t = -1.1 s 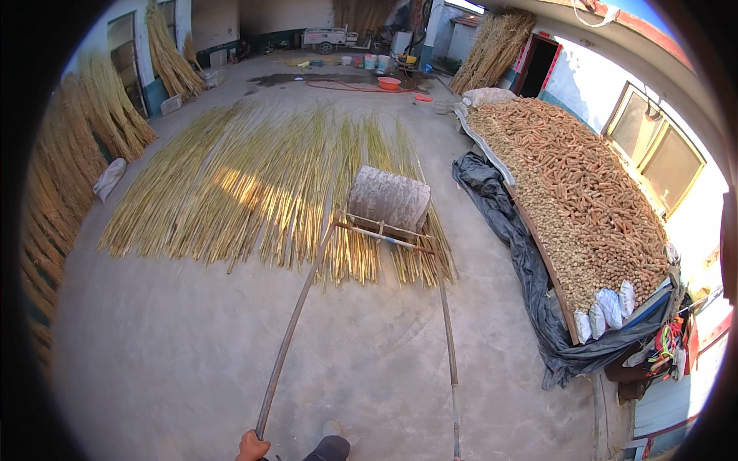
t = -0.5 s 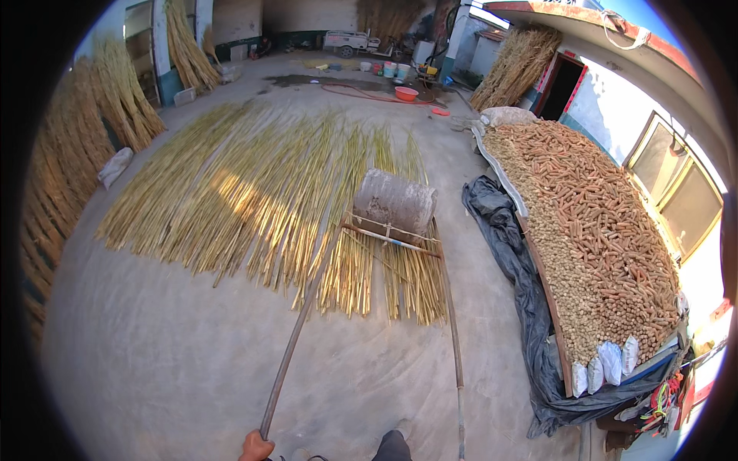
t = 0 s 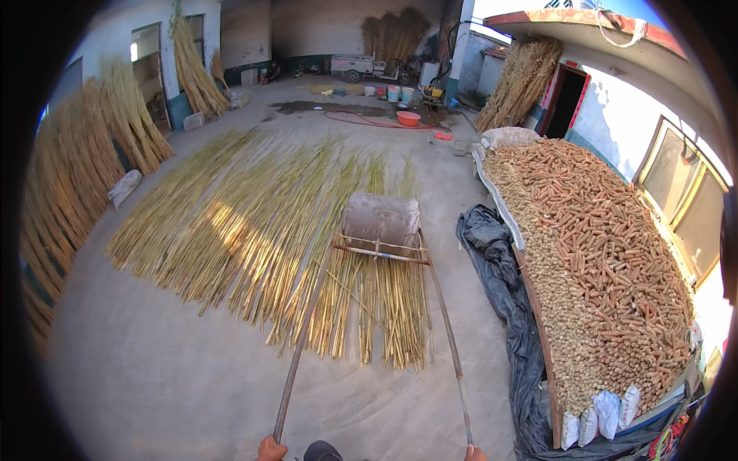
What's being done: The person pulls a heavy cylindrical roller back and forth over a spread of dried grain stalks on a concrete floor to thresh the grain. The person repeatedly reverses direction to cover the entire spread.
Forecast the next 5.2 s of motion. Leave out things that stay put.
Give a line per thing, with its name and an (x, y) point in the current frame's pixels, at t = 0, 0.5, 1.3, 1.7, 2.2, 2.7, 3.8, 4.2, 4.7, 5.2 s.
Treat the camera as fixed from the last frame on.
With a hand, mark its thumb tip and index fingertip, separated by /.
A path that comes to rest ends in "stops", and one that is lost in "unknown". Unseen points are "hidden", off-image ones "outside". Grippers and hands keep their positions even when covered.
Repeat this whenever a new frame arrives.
stone roller with long metal handles: (382, 221) (395, 194) (408, 160) (409, 150) (398, 142) (406, 143) (413, 180) (426, 199) (439, 240) (452, 293)
left hand: (280, 446)/(277, 443) (324, 407)/(317, 410) (367, 328)/(358, 332) (374, 298)/(366, 303) (359, 288)/(351, 293) (355, 273)/(345, 277) (351, 349)/(342, 353) (358, 388)/(349, 393) (364, 453)/(355, 456) outside
right hand: (467, 453)/(472, 453) (496, 388)/(499, 392) (506, 291)/(509, 301) (504, 267)/(507, 276) (492, 260)/(496, 270) (490, 255)/(493, 263) (513, 312)/(515, 320) (525, 343)/(526, 349) (535, 392)/(534, 397) (540, 442)/(539, 445)

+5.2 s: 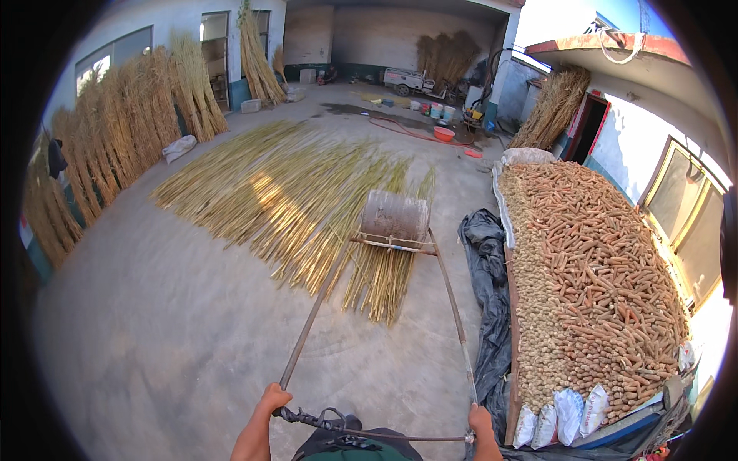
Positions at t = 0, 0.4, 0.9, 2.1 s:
stone roller with long metal handles: (395, 218) (394, 240) (379, 272) (362, 337)
left hand: (288, 396)/(280, 398) (275, 432)/(267, 433) outside outside
right hand: (474, 404)/(475, 412) (468, 442)/(467, 450) outside outside

